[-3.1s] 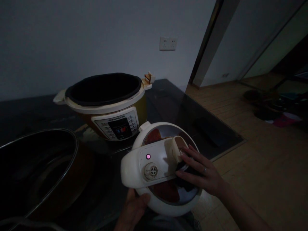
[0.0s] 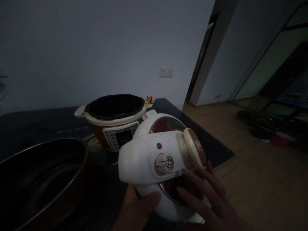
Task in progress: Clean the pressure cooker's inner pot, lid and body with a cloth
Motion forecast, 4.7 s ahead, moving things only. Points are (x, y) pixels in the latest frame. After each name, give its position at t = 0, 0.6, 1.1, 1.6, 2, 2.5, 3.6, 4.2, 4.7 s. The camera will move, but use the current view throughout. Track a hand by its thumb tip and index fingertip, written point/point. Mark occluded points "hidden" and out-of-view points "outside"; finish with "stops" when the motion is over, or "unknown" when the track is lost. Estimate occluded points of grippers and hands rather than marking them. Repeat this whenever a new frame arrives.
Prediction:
white pressure cooker lid: (165, 168) (195, 168) (220, 133) (189, 129) (184, 123) (175, 123) (173, 125) stops
left hand: (161, 190)/(148, 161) (207, 166)/(181, 136) (284, 150)/(254, 109) (171, 135)/(164, 124) (170, 125)/(168, 122) (163, 122)/(162, 123) (161, 124)/(160, 124) (162, 123)/(162, 124) (159, 125)/(161, 126)
right hand: (184, 216)/(179, 192) (225, 187)/(231, 175) (230, 178)/(218, 150) (218, 138)/(203, 132) (203, 126)/(202, 122) (191, 124)/(191, 124) (189, 126)/(188, 127) (189, 125)/(188, 126) (189, 122)/(189, 120)

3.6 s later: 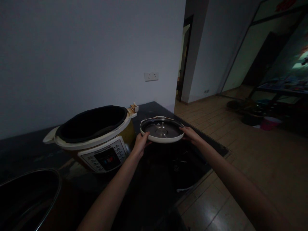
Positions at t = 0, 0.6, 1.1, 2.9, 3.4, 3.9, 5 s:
black cleaning cloth: hidden hidden hidden hidden hidden (73, 209) (92, 125)
right hand: (179, 128)/(178, 130) (179, 127)/(178, 128) (179, 124)/(179, 122) (178, 176)/(177, 163) unknown

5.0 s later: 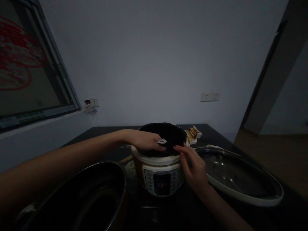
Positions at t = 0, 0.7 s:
left hand: (167, 151)/(162, 159) (175, 151)/(174, 161)
right hand: (181, 155)/(175, 151) (180, 152)/(174, 144)

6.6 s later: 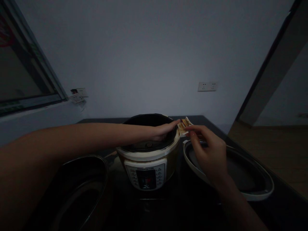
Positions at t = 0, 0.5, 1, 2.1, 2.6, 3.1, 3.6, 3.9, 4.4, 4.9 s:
black cleaning cloth: (171, 132) (172, 120) hidden (169, 132) (159, 127) (165, 132) (165, 135) (156, 143) (127, 146) (135, 126)
left hand: (181, 121)/(186, 135) (188, 130)/(180, 123) unknown
right hand: (192, 133)/(185, 130) (191, 134)/(185, 131) (193, 134)/(186, 130) (191, 134)/(185, 132) (190, 134)/(184, 133) (192, 135)/(186, 133) (183, 137)/(177, 136) (183, 138)/(177, 135) (179, 140)/(172, 136) (161, 150)/(156, 145)

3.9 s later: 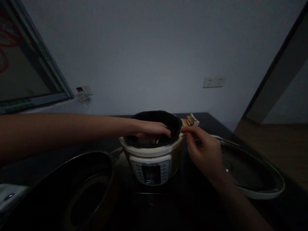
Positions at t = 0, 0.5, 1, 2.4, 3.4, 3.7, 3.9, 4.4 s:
black cleaning cloth: (160, 139) (131, 142) (139, 123) hidden (142, 114) (136, 118) (140, 114) (151, 111)
left hand: (173, 138)/(175, 139) (139, 142)/(130, 151) (137, 129)/(141, 132) unknown
right hand: (188, 134)/(182, 132) (184, 136)/(177, 133) (165, 146)/(160, 142) stops

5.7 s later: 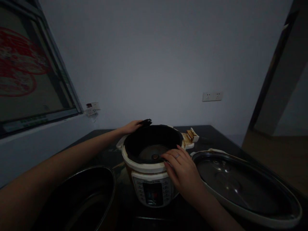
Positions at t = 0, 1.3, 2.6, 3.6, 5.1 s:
black cleaning cloth: (145, 123) (124, 134) (120, 154) (169, 175) (190, 146)
left hand: (143, 125)/(147, 124) (122, 138)/(126, 137) (112, 161)/(122, 155) (168, 188)/(175, 178) (143, 152)/(148, 149)
right hand: (166, 162)/(160, 158) (165, 164)/(160, 159) (167, 165)/(162, 159) (177, 188)/(167, 172) (198, 159)/(190, 146)

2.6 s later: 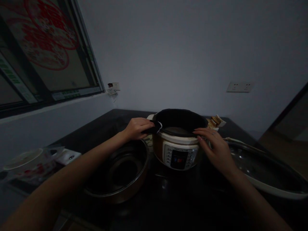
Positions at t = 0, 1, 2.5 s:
black cleaning cloth: (154, 127) (203, 144) (219, 128)
left hand: (147, 131)/(154, 128) (199, 155)/(205, 149) (177, 127)/(180, 125)
right hand: (199, 138)/(194, 134) (215, 151)/(207, 140) (225, 139)/(219, 128)

